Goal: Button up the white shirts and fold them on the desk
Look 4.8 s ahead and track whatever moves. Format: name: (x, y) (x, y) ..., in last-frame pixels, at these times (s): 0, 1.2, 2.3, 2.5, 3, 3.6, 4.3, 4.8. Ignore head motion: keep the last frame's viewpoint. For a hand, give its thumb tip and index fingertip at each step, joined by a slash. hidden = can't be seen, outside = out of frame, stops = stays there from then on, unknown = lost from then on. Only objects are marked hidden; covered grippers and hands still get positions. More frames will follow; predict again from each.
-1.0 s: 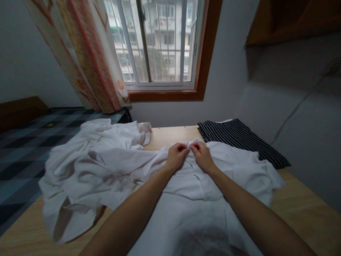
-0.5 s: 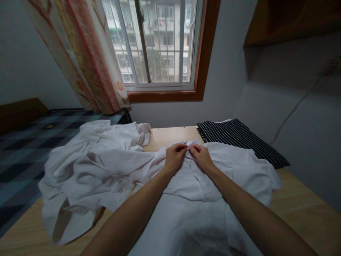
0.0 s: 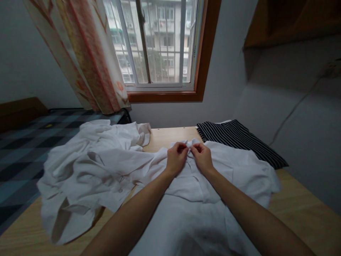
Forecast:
left hand: (188, 149)/(187, 149) (184, 151)/(184, 153) (176, 142)/(176, 143) (181, 142)/(178, 145) (189, 145)/(186, 147) (188, 146)/(187, 148) (190, 147)/(192, 144) (183, 143)/(184, 142)
right hand: (190, 147)/(191, 148) (198, 140)/(196, 139) (198, 153)/(193, 151) (194, 149)/(189, 144) (192, 146)/(191, 148) (191, 146)/(191, 149) (191, 144)/(189, 146) (196, 139)/(197, 143)

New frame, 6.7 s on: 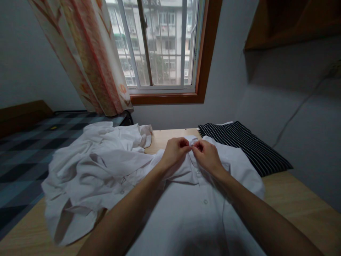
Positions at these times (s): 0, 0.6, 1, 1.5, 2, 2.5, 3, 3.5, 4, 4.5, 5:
white button-up shirt: (198, 194) (196, 194) (198, 196) (193, 195) (192, 195) (191, 195) (191, 195) (187, 192) (183, 191) stops
left hand: (191, 148)/(189, 150) (183, 142)/(184, 141) (200, 155)/(197, 153) (192, 148)/(189, 150) (194, 147)/(189, 148) (193, 148)/(191, 150) (191, 147)/(190, 145) (193, 155)/(191, 156) (185, 157)/(182, 156) (188, 153)/(181, 150) (190, 153)/(182, 151)
right hand: (194, 147)/(193, 150) (200, 138)/(200, 141) (209, 129)/(212, 133) (197, 143)/(196, 143) (192, 147)/(192, 148) (192, 147)/(192, 149) (191, 145)/(193, 150) (204, 134)/(204, 137) (199, 140)/(200, 137) (189, 150)/(188, 151) (189, 150)/(188, 153)

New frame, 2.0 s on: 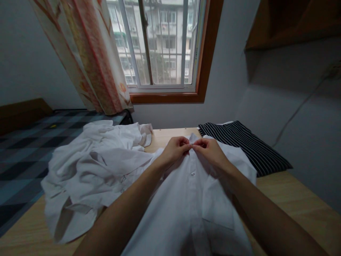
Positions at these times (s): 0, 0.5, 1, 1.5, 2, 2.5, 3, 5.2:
white button-up shirt: (192, 193) (191, 193) (191, 194) (187, 191) (183, 190) (180, 190) (180, 190) (191, 173)
left hand: (194, 146)/(189, 147) (193, 147)/(191, 149) (191, 146)/(190, 144) (193, 154)/(191, 155) (185, 156)/(183, 155) (188, 152)/(181, 149) (191, 152)/(182, 150) (182, 183)/(183, 164)
right hand: (192, 146)/(192, 147) (192, 146)/(192, 148) (191, 144)/(193, 149) (205, 133)/(205, 136) (200, 139)/(200, 137) (189, 149)/(188, 150) (189, 149)/(188, 152) (188, 149)/(186, 148)

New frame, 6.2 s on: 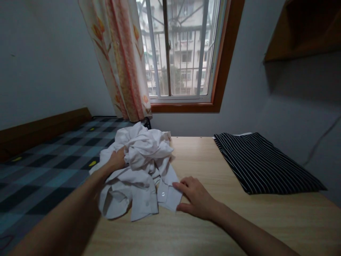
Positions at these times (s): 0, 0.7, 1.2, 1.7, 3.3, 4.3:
white button-up shirt: (144, 153) (134, 151) (138, 154) (138, 153) (136, 150) (136, 150)
black striped shirt: (261, 164) (261, 164) (261, 164) (259, 162) (217, 211) (218, 207)
left hand: (132, 157)/(133, 150) (130, 160)/(133, 153) (133, 160)/(137, 150) (128, 143)/(127, 143) (166, 215)/(173, 205) (165, 168)/(166, 172)
right hand: (177, 208)/(174, 187) (133, 147)/(131, 143) (155, 167)/(153, 158) (265, 159)/(267, 160) (261, 166)/(264, 166) (280, 149)/(281, 149)

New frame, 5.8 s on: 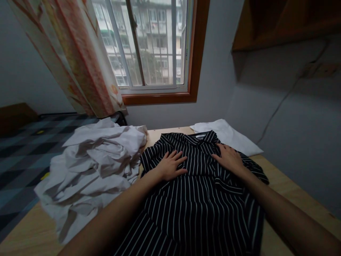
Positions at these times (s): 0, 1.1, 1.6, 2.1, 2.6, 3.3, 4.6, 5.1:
black striped shirt: (197, 196) (193, 196) (194, 187) (194, 189) stops
left hand: (188, 171)/(187, 157) (185, 154)/(183, 153) (189, 149)/(187, 148) (188, 148)/(185, 148) (188, 150)/(187, 149) (188, 149)/(190, 148) (187, 149)/(186, 149) (186, 146)/(186, 144)
right hand: (214, 153)/(218, 145) (193, 144)/(191, 145) (195, 144)/(193, 145) (191, 149)/(189, 148) (191, 148)/(191, 150) (193, 147)/(191, 149) (191, 148)/(189, 149) (208, 133)/(208, 134)

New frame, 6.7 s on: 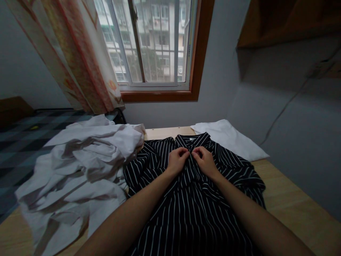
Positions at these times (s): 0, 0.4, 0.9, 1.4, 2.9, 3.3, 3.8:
left hand: (189, 153)/(190, 154) (191, 153)/(192, 154) (185, 151)/(186, 150) (176, 142)/(177, 139) (189, 148)/(186, 147) (191, 149)/(188, 149) (187, 148)/(187, 147)
right hand: (193, 152)/(193, 154) (193, 152)/(192, 154) (194, 150)/(194, 153) (197, 139)/(198, 141) (191, 148)/(190, 149) stops

